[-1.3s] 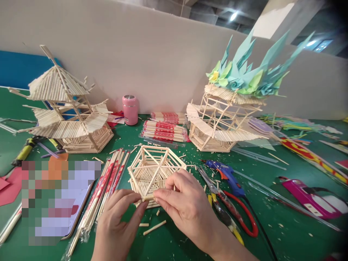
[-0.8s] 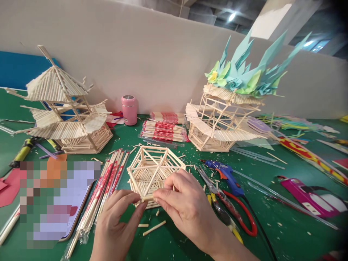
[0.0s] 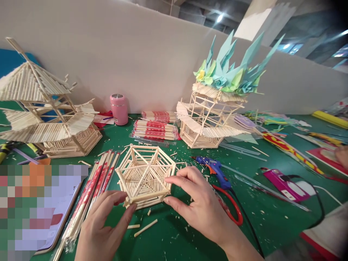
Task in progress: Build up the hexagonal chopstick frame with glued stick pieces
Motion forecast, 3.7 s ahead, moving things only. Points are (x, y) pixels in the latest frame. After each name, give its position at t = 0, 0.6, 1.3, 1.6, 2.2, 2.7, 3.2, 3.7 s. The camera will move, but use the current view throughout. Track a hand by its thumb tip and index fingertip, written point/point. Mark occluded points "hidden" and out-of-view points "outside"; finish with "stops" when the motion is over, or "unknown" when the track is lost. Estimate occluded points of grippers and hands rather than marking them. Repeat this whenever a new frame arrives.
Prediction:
left hand: (130, 207)/(125, 201) (131, 207)/(128, 202) (129, 208)/(118, 197) (157, 195)/(160, 190) (157, 192)/(162, 193) (146, 202)/(143, 180) (129, 209)/(127, 200) (130, 205)/(130, 202)
right hand: (168, 196)/(164, 182) (159, 190)/(158, 195) (170, 195)/(165, 179) (173, 192)/(167, 183) (171, 189)/(166, 184) (177, 195)/(174, 173) (150, 193)/(145, 195) (148, 191)/(147, 199)

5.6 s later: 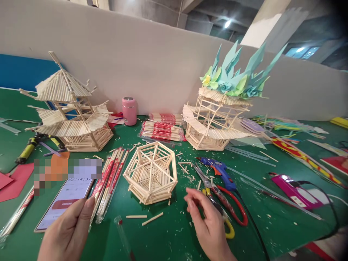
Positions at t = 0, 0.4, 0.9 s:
left hand: (97, 203)/(91, 217) (134, 217)/(136, 217) (124, 207)/(125, 207)
right hand: (191, 201)/(187, 191) (167, 218)/(158, 213) (168, 213)/(161, 214)

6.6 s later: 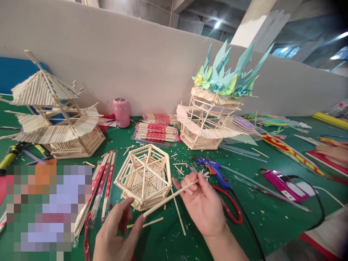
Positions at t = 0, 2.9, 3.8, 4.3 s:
long wooden chopstick: (175, 194) (131, 210) (106, 199) (106, 200)
right hand: (201, 172)/(197, 185) (168, 197)/(164, 203) (171, 188)/(168, 182) (170, 188)/(167, 182)

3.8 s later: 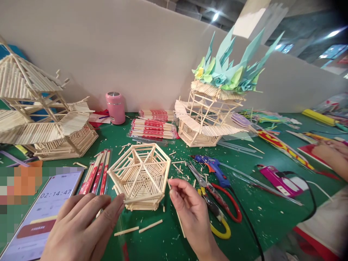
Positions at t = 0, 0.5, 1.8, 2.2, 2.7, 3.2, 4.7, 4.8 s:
left hand: (112, 217)/(123, 200) (112, 218)/(123, 202) (115, 212)/(125, 203) (118, 210)/(127, 201) stops
right hand: (172, 192)/(168, 184) (170, 192)/(167, 185) (162, 193)/(159, 185) (162, 193)/(160, 185) (162, 192)/(159, 185) (162, 193)/(159, 184) (183, 186)/(178, 204) (183, 187)/(178, 205)

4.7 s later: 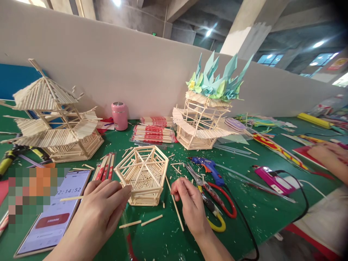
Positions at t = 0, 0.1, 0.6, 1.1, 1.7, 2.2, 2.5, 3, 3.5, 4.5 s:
right hand: (179, 179)/(175, 195) (178, 179)/(175, 196) (174, 180)/(173, 185) (177, 181)/(175, 192) (185, 176)/(184, 174) (179, 181)/(179, 175) (177, 182)/(177, 176) (176, 184)/(175, 178) (174, 186)/(173, 178) (169, 190)/(161, 181)

